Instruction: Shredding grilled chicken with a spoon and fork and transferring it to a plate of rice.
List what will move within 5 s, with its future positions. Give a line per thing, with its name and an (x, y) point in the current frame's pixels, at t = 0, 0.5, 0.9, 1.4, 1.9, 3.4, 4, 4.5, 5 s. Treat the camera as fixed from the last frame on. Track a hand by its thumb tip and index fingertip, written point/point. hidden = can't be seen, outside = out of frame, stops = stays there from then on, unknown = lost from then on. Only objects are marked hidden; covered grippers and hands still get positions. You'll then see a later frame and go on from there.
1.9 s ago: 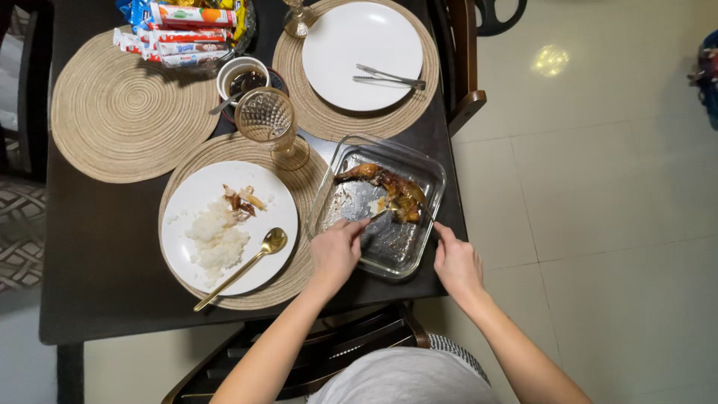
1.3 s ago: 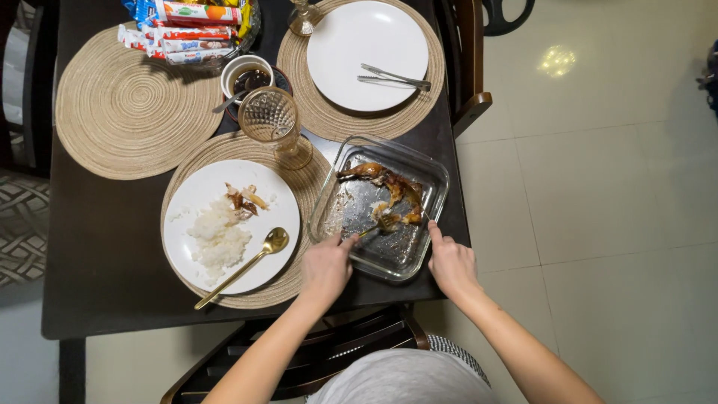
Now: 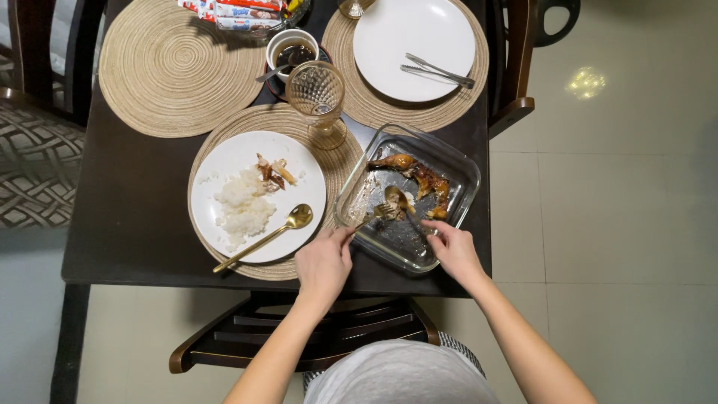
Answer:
gold fork: (368, 220) (371, 217) (365, 227) (376, 228) (369, 227) (286, 195) (411, 188) (404, 200) (397, 217)
gold spoon: (409, 214) (412, 214) (410, 212) (430, 200) (414, 226) (358, 185) (451, 194) (433, 197) (433, 196)
left hand: (348, 239)/(351, 230) (349, 243)/(357, 228) (341, 253)/(350, 236) (350, 249)/(356, 237) (347, 249)/(354, 235) (266, 223)/(270, 212) (394, 208)/(403, 190) (382, 228)/(390, 209) (372, 239)/(379, 226)
right hand: (430, 237)/(424, 221) (436, 242)/(425, 222) (434, 243)/(423, 222) (448, 231)/(443, 214) (435, 254)/(429, 238) (375, 219)/(374, 199) (462, 225)/(462, 208) (452, 242)/(449, 213) (458, 227)/(451, 210)

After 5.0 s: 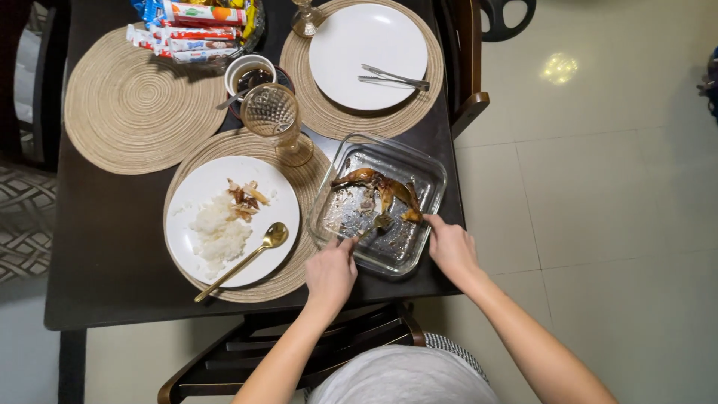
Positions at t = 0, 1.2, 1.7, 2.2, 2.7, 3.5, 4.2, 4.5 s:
gold fork: (371, 229) (361, 218) (360, 208) (366, 204) (364, 234) (350, 238) (237, 233) (255, 224)
gold spoon: (407, 203) (406, 208) (404, 220) (410, 246) (422, 230) (400, 239) (301, 194) (297, 211)
left hand: (349, 254)/(355, 240) (341, 249)/(349, 228) (339, 237)/(347, 216) (346, 233)/(352, 213) (344, 248)/(351, 240) (327, 256)/(333, 246) (226, 253)/(230, 245) (240, 251)/(245, 235)
right hand: (435, 231)/(426, 215) (435, 238)/(422, 218) (426, 250)/(417, 233) (433, 276)/(424, 258) (444, 260)/(438, 245) (421, 264)/(412, 252) (323, 214)/(316, 200) (323, 233)/(313, 220)

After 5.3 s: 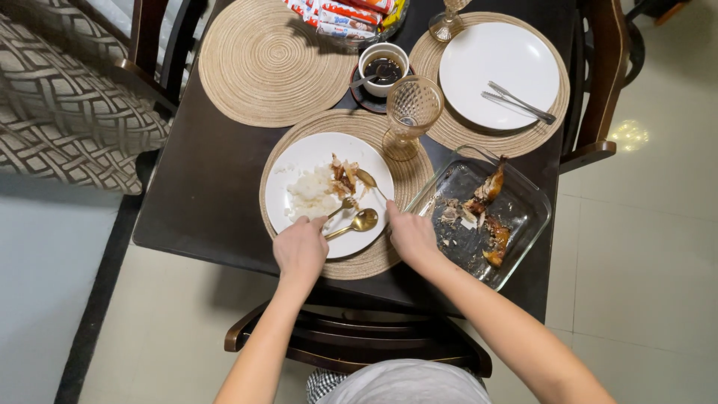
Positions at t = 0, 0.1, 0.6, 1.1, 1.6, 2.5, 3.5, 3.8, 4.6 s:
gold fork: (338, 210) (334, 210) (385, 209) (468, 229) (463, 235) (454, 235) (444, 243) (436, 241) (450, 226)
gold spoon: (377, 190) (376, 188) (436, 201) (509, 245) (507, 226) (490, 210) (487, 202) (493, 204) (501, 243)
grilled chicken leg: (486, 201) (486, 201) (486, 201) (486, 201) (491, 200) (482, 199) (499, 195) (504, 194) (512, 193)
grilled chicken thigh piece: (496, 240) (496, 240) (496, 240) (496, 240) (500, 233) (480, 235) (471, 242) (466, 243) (491, 227)
left hand: (317, 231)/(324, 218) (314, 231)/(320, 219) (366, 229)/(373, 219) (444, 244)/(455, 231) (440, 254)/(448, 241) (427, 255)/(439, 241) (415, 263)/(430, 246) (407, 262)/(421, 246) (418, 249)/(432, 232)
right hand: (401, 224)/(392, 205) (397, 219)/(389, 201) (448, 240)/(448, 220) (515, 281)/(517, 263) (524, 252)/(522, 235) (515, 246)/(501, 223) (512, 237)/(501, 217) (514, 239)/(507, 219) (520, 286)/(516, 262)

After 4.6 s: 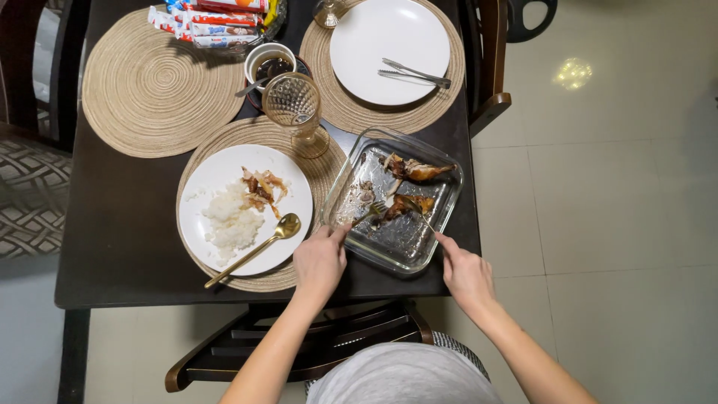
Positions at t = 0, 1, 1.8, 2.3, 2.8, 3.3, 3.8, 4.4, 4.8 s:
gold fork: (365, 215) (361, 222) (358, 235) (355, 233) (367, 233) (361, 235) (361, 232) (371, 226) (376, 221)
gold spoon: (423, 219) (395, 214) (400, 211) (405, 239) (407, 229) (408, 230) (405, 228) stops
grilled chicken thigh piece: (407, 206) (389, 195) (399, 184) stops
left hand: (339, 245)/(348, 226) (340, 250)/(349, 230) (341, 267)/(349, 244) (337, 259)/(342, 246) (345, 264)/(355, 243) (336, 260)/(345, 243) (336, 260)/(345, 241) (349, 257)/(359, 234) (356, 248)/(363, 228)
right hand: (448, 256)/(440, 234) (424, 248)/(416, 224) (425, 227)/(419, 216) (424, 268)/(418, 252) (428, 259)/(420, 244) (435, 264)/(423, 243) (433, 264)/(419, 239) (433, 260)/(421, 237) (435, 264)/(422, 234)

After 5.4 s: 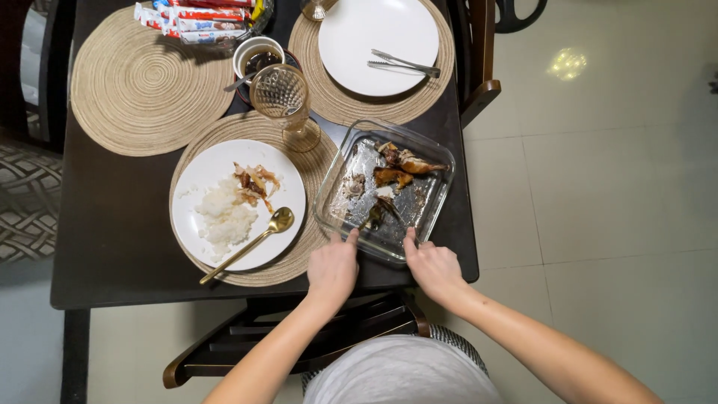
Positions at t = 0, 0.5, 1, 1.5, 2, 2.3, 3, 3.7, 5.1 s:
gold fork: (367, 220) (351, 230) (360, 229) (329, 218) (253, 217) (246, 212) (350, 203) (367, 199) (271, 213)
gold spoon: (397, 217) (415, 206) (418, 207) (372, 203) (300, 189) (291, 204) (409, 192) (408, 187) (315, 199)
left hand: (343, 253)/(354, 229) (330, 253)/(336, 239) (342, 249)/(347, 238) (312, 243)/(317, 231) (244, 242)/(245, 227) (236, 237)/(239, 223) (335, 225)/(340, 212) (351, 226)/(357, 206) (257, 250)/(261, 230)
right hand: (422, 254)/(413, 227) (437, 233)/(431, 218) (440, 234)/(436, 218) (396, 233)/(390, 216) (322, 210)/(315, 195) (314, 223)/(306, 212) (422, 223)/(423, 207) (436, 216)/(422, 200) (344, 222)/(336, 209)

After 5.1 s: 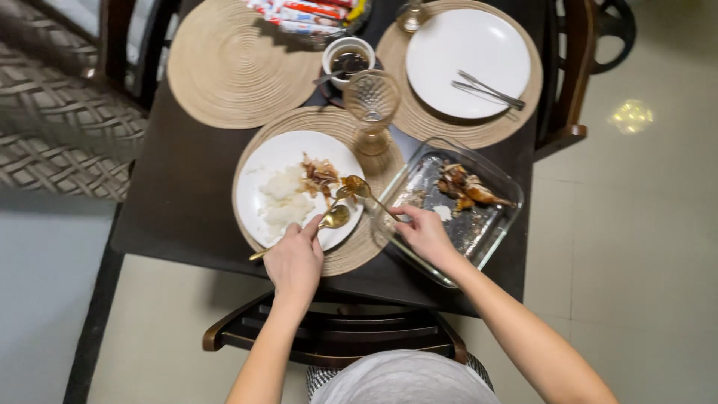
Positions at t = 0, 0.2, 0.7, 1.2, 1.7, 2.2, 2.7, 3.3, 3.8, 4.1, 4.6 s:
gold fork: (333, 203) (309, 208) (373, 197) (421, 192) (416, 204) (408, 219) (393, 226) (298, 209) (404, 201) (436, 205) (435, 211)
gold spoon: (372, 198) (357, 188) (428, 187) (464, 204) (455, 201) (459, 199) (431, 232) (361, 191) (475, 210) (476, 224) (467, 209)
left hand: (314, 236)/(320, 218) (296, 234)/(298, 219) (350, 228)/(357, 211) (394, 219)/(407, 199) (393, 236)/(403, 214) (384, 246)/(393, 226) (372, 250)/(379, 233) (287, 236)/(289, 219) (381, 225)/(388, 210) (408, 227)/(421, 211) (407, 225)/(420, 214)
right hand: (397, 225)/(391, 211) (379, 215)/(370, 199) (435, 226)/(436, 209) (471, 237)/(472, 221) (468, 240)/(465, 217) (472, 235)/(467, 213) (447, 262)/(443, 247) (374, 217)/(371, 203) (475, 243)/(480, 228) (482, 255)/(486, 240) (493, 247)/(486, 226)

